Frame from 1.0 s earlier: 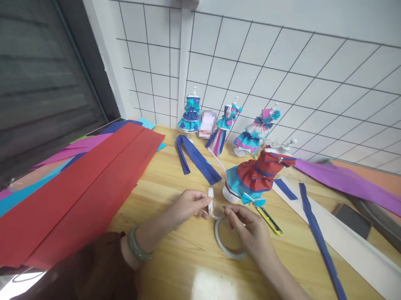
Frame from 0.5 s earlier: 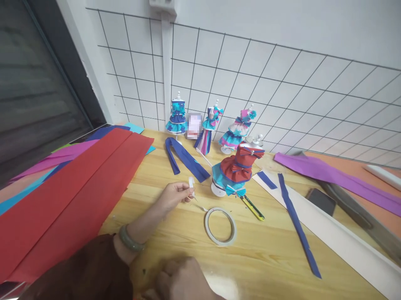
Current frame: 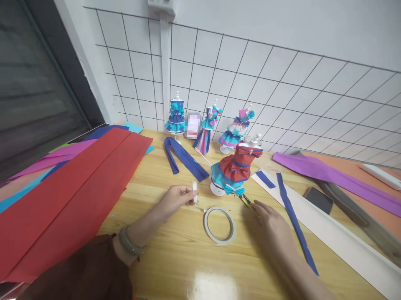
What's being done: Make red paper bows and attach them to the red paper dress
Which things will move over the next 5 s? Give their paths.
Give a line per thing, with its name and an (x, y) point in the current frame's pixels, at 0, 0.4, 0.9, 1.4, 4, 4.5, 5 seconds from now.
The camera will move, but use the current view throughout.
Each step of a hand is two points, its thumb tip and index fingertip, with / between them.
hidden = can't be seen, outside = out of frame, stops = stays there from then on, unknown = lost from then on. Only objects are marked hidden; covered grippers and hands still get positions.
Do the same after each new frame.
small white paper piece: (195, 193) (198, 197) (201, 202) (202, 205) hidden hidden hidden
yellow-green thread snips: (249, 205) (247, 215) (214, 218) (209, 218) (269, 218) stops
short blue paper strip: (266, 179) (266, 179) (266, 179) (266, 179) (266, 179) (258, 187) (252, 229)
left hand: (198, 192)/(198, 199) (202, 197)/(202, 202) (205, 204)/(206, 212) (205, 205)/(207, 213) unknown
right hand: (253, 213)/(250, 209) (259, 224)/(251, 217) (223, 219)/(224, 234) (217, 218)/(218, 233) unknown

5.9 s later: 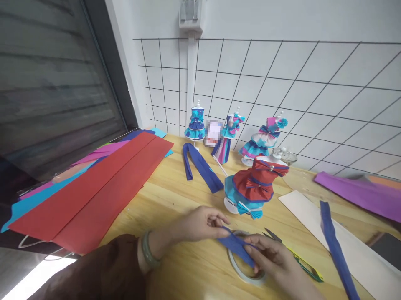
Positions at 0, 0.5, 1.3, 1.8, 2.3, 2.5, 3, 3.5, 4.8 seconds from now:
short blue paper strip: (237, 246) (231, 252) (228, 250) (230, 251) (229, 252) (230, 253) (231, 249) (232, 245) (225, 271)
left hand: (228, 234)/(229, 224) (214, 168)/(214, 171) (211, 168)/(207, 170) (211, 170)/(208, 170) (211, 174)/(209, 175) (209, 171)/(205, 172) unknown
right hand: (244, 246)/(239, 251) (241, 251)/(237, 260) (235, 250)/(233, 260) (239, 249)/(235, 260) (238, 253)/(232, 261) (239, 252)/(234, 261) (241, 254)/(234, 255) (241, 253)/(234, 249) (234, 272)/(229, 276)

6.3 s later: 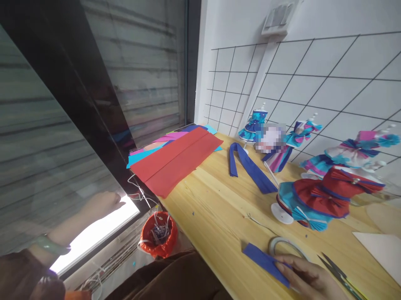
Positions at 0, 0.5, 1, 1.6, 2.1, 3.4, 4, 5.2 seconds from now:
short blue paper strip: hidden (267, 263) (267, 258) (274, 252) (261, 244) (274, 242) (273, 241) (269, 240)
left hand: (128, 202)/(114, 209) (135, 207)/(134, 207) (155, 194)/(155, 188) (274, 211)/(272, 214) (281, 241)/(284, 236) (273, 249)/(292, 226) (275, 248)/(287, 230) (269, 238)/(271, 236)

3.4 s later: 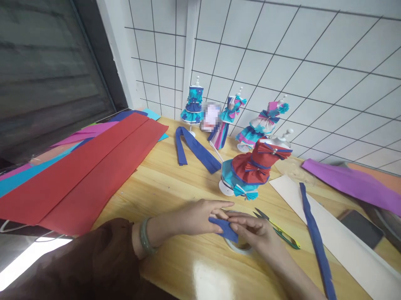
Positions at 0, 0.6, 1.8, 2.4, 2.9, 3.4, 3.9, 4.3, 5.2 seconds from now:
short blue paper strip: (224, 228) (221, 231) (216, 225) (215, 221) (208, 198) (198, 182) (197, 180) (198, 183) (210, 201)
red paper dress on mini mannequin: (251, 168) (251, 168) hidden (283, 153) (280, 152) stops
left hand: (224, 237)/(236, 204) (225, 236)/(232, 208) (220, 224)/(222, 219) (222, 221)/(221, 217) (219, 198)/(214, 194) (208, 180)/(208, 176) (208, 180)/(205, 177) (208, 181)/(207, 179) (220, 200)/(219, 196)
right hand: (232, 226)/(223, 220) (259, 243)/(252, 235) unknown

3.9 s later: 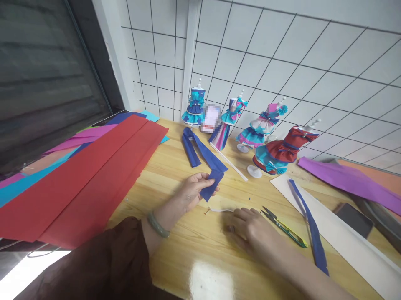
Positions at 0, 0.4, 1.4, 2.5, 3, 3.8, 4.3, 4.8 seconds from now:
short blue paper strip: (212, 184) (212, 186) (224, 203) (225, 188) (215, 186) (204, 193) stops
long narrow blue paper strip: (312, 225) (312, 225) (312, 225) (312, 225) (312, 225) (313, 233) (241, 220) (229, 197)
left hand: (217, 182)/(213, 179) (216, 183)/(214, 181) (230, 202)/(228, 198) (226, 188)/(219, 183) (216, 185)/(212, 184) (207, 179)/(208, 167) (234, 201)/(235, 204) (215, 178)/(214, 183)

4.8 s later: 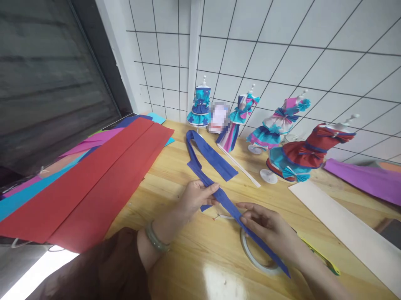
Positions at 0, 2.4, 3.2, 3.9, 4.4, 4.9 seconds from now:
long narrow blue paper strip: (235, 213) (367, 269) stops
wide folded blue paper strip: (210, 155) (208, 161) (169, 178) (161, 177) (193, 149) (187, 165)
left hand: (221, 185)/(220, 190) (196, 159)/(197, 156) unknown
right hand: (241, 217)/(234, 206) (273, 198)/(268, 188) (193, 180)/(185, 163) (185, 192)/(185, 189) (217, 164)/(220, 165) (215, 196)/(213, 192)

